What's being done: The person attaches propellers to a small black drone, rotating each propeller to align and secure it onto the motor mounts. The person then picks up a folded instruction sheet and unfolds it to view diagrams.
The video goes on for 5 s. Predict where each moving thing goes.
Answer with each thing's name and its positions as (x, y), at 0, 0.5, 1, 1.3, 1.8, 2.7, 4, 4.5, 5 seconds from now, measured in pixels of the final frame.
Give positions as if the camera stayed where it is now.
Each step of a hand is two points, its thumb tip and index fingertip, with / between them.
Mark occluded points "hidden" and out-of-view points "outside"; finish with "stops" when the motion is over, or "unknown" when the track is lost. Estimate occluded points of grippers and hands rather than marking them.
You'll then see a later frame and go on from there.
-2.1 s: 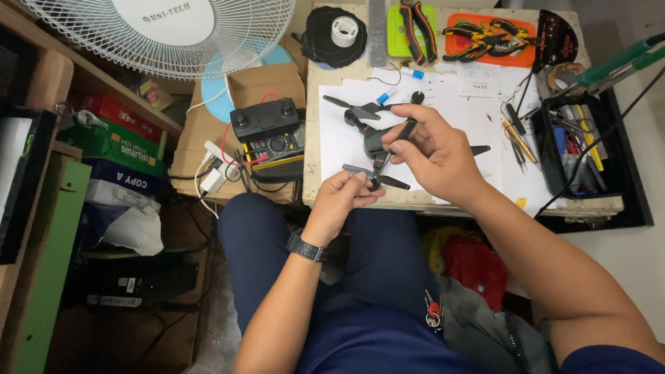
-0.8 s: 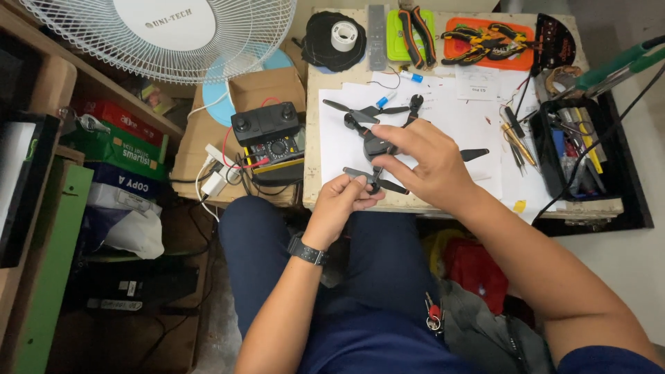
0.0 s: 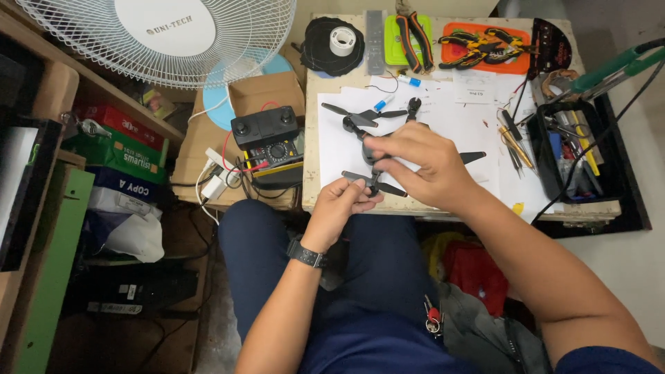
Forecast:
small black drone: (378, 150) (378, 150) (378, 149) (379, 149) (378, 149) (377, 147) (392, 142) stops
small black screwdriver: (379, 166) (380, 167) (379, 166) (380, 164) (380, 165) (380, 166) (373, 74) (369, 73) (357, 78)
right hand: (376, 162)/(365, 142) (380, 157)/(362, 134) (377, 159)/(362, 136) (378, 160)/(364, 132) (375, 164)/(366, 140) (378, 162)/(364, 137) (372, 76)/(364, 75) (378, 72)/(370, 75) (375, 69)/(372, 75)

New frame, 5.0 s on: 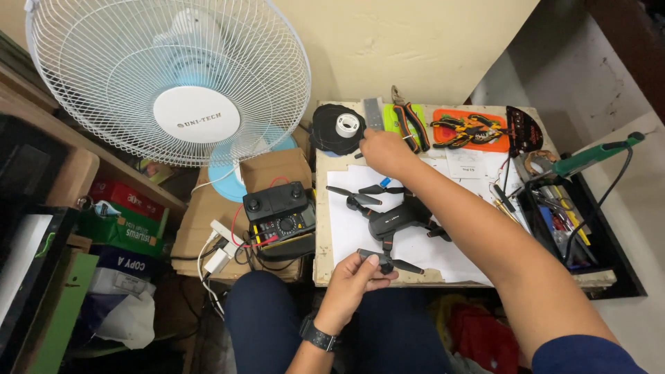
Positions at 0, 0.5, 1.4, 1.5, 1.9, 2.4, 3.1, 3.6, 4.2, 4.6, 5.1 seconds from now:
small black drone: (398, 218) (396, 220) (397, 225) (395, 226) (380, 239) (380, 234) (352, 238) (353, 238) (346, 247) (344, 252) (344, 245)
small black screwdriver: (359, 155) (399, 182) (429, 208) (430, 209) (421, 223) (419, 226) (439, 216) (420, 212) (397, 190) (393, 188) (428, 219)
black two-blade propeller: (383, 190) (383, 190) (383, 190) (383, 190) (383, 190) (383, 190) (383, 190) (383, 190) (382, 191) (385, 184) (407, 220)
left hand: (376, 257)/(375, 271) (373, 256)/(375, 255) (358, 242)/(369, 231) (361, 242)/(371, 231) (319, 249)/(348, 241) (371, 273)/(355, 239) (356, 250)/(351, 223) (355, 246)/(361, 222) (359, 254)/(360, 238) (361, 258)/(357, 242) (361, 250)/(358, 232)
right hand: (376, 148)/(373, 153) (396, 190)/(395, 183) (426, 215)/(421, 219) (425, 215)/(422, 219) (417, 232)/(412, 236) (415, 235)/(409, 238) (432, 229)/(421, 236) (417, 216)/(414, 211) (396, 195)/(389, 185) (390, 191)/(388, 183) (413, 230)/(409, 218)

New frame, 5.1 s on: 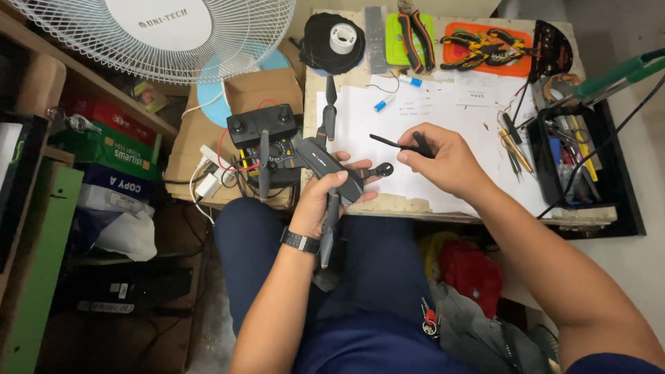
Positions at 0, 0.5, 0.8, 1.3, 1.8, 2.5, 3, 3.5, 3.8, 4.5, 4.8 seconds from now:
small black drone: (329, 169) (330, 169) (330, 168) (330, 168) (328, 167) (327, 169) (328, 171) (329, 170) (334, 167) (377, 178) (384, 179)
small black screwdriver: (423, 144) (418, 153) (414, 158) (409, 166) (410, 166) (428, 144) (412, 146) (405, 155) (414, 148) (430, 140) (410, 164)
black two-blade propeller: (400, 146) (393, 153) (388, 156) (385, 160) (386, 161) (386, 163) (387, 165) (388, 165) (394, 165) (428, 215) (438, 213)
left hand: (347, 174)/(346, 157) (346, 173)/(347, 157) (347, 172)/(347, 157) (347, 171)/(347, 156) (344, 169)/(345, 156) (342, 172)/(344, 158) (344, 174)/(346, 158) (346, 174)/(348, 158) (350, 170)/(352, 156) (378, 172)/(404, 182) (373, 171)/(402, 180)
right hand: (405, 157)/(402, 143) (397, 156)/(395, 148) (397, 160)/(393, 151) (395, 162)/(389, 162) (399, 163)/(387, 162) (420, 148)/(415, 143) (407, 150)/(407, 147) (397, 162)/(392, 158) (403, 152)/(400, 148) (421, 146)/(415, 152) (400, 170)/(397, 177)

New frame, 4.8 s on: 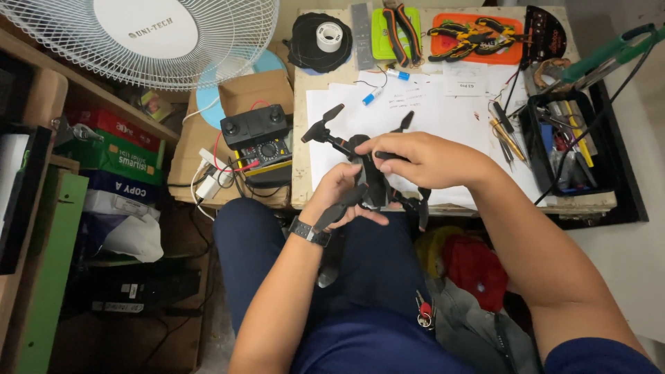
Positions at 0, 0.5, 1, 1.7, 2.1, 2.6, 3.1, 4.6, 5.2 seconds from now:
small black drone: (370, 172) (376, 161) (364, 140) (352, 137) stops
small black screwdriver: (392, 156) (395, 151) (377, 140) (420, 145) (419, 160) (402, 167) (397, 167) (415, 148) (403, 155)
black two-blade propeller: (424, 205) (436, 194) (409, 183) (389, 171) (389, 171) (387, 177) (383, 178) (391, 173) (389, 173)
left hand: (360, 165)/(389, 174) (372, 156)/(368, 169) (312, 133)/(341, 140) (315, 158)/(299, 143) (403, 200)/(387, 174) (391, 182)/(388, 169) stops
right hand: (382, 163)/(380, 169) (389, 162)/(389, 166) (371, 148)/(366, 153) (408, 153)/(405, 147) (407, 166)/(405, 163) (395, 172)/(395, 169) (393, 175)/(390, 169) (407, 154)/(410, 122) (401, 158)/(394, 129)

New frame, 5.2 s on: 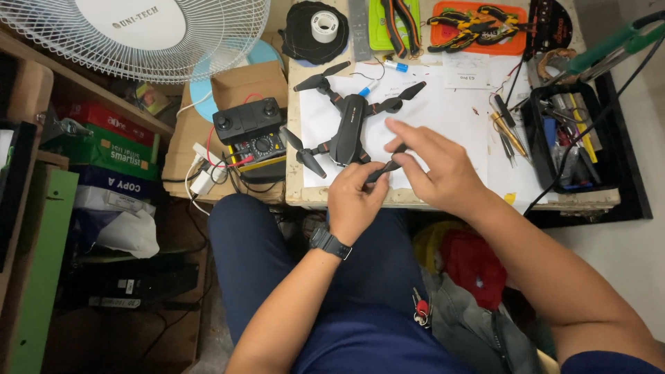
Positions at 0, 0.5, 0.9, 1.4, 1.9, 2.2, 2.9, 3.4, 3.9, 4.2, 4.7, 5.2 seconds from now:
small black screwdriver: (398, 152) (396, 150) (401, 156) (401, 151) (399, 149) (399, 148) (399, 150) (400, 148) (465, 97) (447, 128) (444, 130) (441, 130)
left hand: (384, 175)/(383, 167) (385, 176)/(384, 167) (384, 176)/(385, 167) (384, 175)/(383, 167) (385, 175)/(384, 167) (385, 174)/(384, 166) (384, 174)/(384, 167) (384, 174)/(384, 167) (385, 176)/(372, 153) (384, 180)/(372, 154) (384, 183)/(373, 158) (378, 189)/(372, 163)
right hand: (395, 155)/(388, 124) (393, 151)/(382, 122) (390, 159)/(388, 138) (400, 150)/(390, 126) (396, 152)/(387, 124) (397, 150)/(386, 124) (392, 154)/(386, 133) (388, 154)/(385, 127) (453, 108)/(476, 68) (436, 130)/(443, 117) (435, 130)/(440, 119) (433, 129)/(437, 116)

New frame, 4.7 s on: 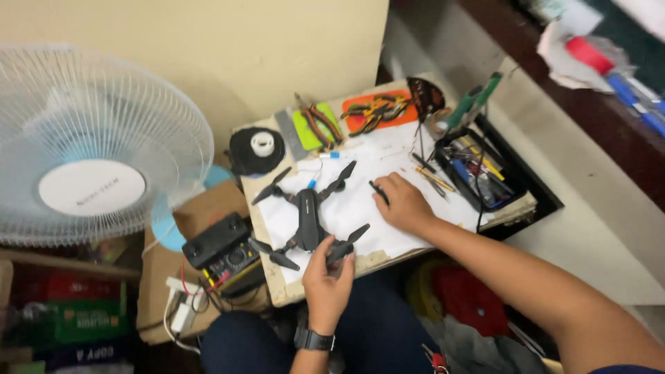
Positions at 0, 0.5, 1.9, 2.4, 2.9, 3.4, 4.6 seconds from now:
small black drone: (308, 219) (302, 222) (307, 236) (308, 231) (310, 234) (306, 251) (306, 251)
small black screwdriver: (381, 194) (378, 194) (379, 211) stops
black two-blade propeller: (348, 242) (346, 244) (345, 246) (346, 245) (346, 245) (343, 255) hidden
folded white instruction sheet: (389, 149) (389, 149) (388, 148) (383, 145) (381, 135) (383, 219) (336, 299)
left hand: (351, 255)/(334, 237) (348, 262)/(335, 241) (350, 262)/(330, 241) (350, 260)/(331, 240) (351, 260)/(332, 240) (362, 279)/(330, 246) (291, 291)/(300, 286)
right hand: (375, 196)/(375, 186) (373, 195)/(372, 184) (387, 163)/(375, 157) (387, 153)/(370, 148) (403, 119)/(382, 102) (404, 193)/(403, 167) (347, 262)/(336, 247)

